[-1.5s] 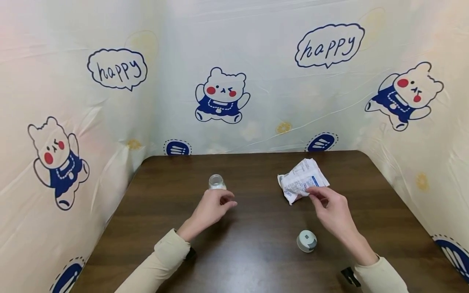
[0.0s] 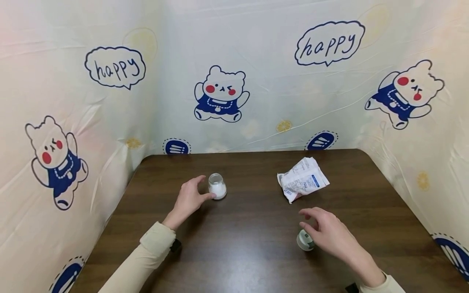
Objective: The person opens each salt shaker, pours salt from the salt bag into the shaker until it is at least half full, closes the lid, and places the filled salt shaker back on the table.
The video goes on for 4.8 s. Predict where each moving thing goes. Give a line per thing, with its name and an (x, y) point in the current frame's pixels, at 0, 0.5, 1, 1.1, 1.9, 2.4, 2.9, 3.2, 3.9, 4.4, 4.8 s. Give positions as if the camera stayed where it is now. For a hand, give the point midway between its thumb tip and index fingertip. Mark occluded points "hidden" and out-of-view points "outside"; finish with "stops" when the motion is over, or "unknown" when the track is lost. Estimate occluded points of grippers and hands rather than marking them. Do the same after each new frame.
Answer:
gray-green salt shaker lid: (305, 240) (305, 240) (306, 238) (306, 238) (305, 237) (305, 237) (304, 238) (305, 238) (302, 238) (298, 234) (296, 232)
right hand: (293, 221) (293, 231) (294, 238) (294, 238) (293, 240) (292, 240) (293, 240) (293, 241) (291, 241) (288, 236) (285, 233)

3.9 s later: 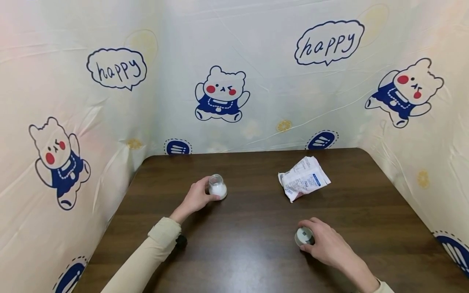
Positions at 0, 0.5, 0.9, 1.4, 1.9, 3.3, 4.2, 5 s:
gray-green salt shaker lid: (303, 237) (300, 233) (297, 231) (294, 227) (289, 218) (263, 198) (241, 182) (225, 178)
right hand: (292, 239) (289, 235) (286, 232) (283, 227) (278, 219) (253, 197) (231, 182) (215, 177)

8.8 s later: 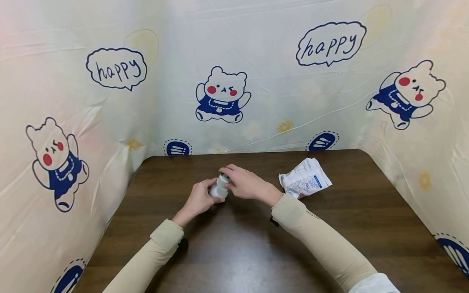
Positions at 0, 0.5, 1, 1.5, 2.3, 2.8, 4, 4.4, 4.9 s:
right hand: (215, 178) (215, 180) (214, 178) (216, 179) (214, 179) (217, 181) (210, 178) (217, 174) (238, 182)

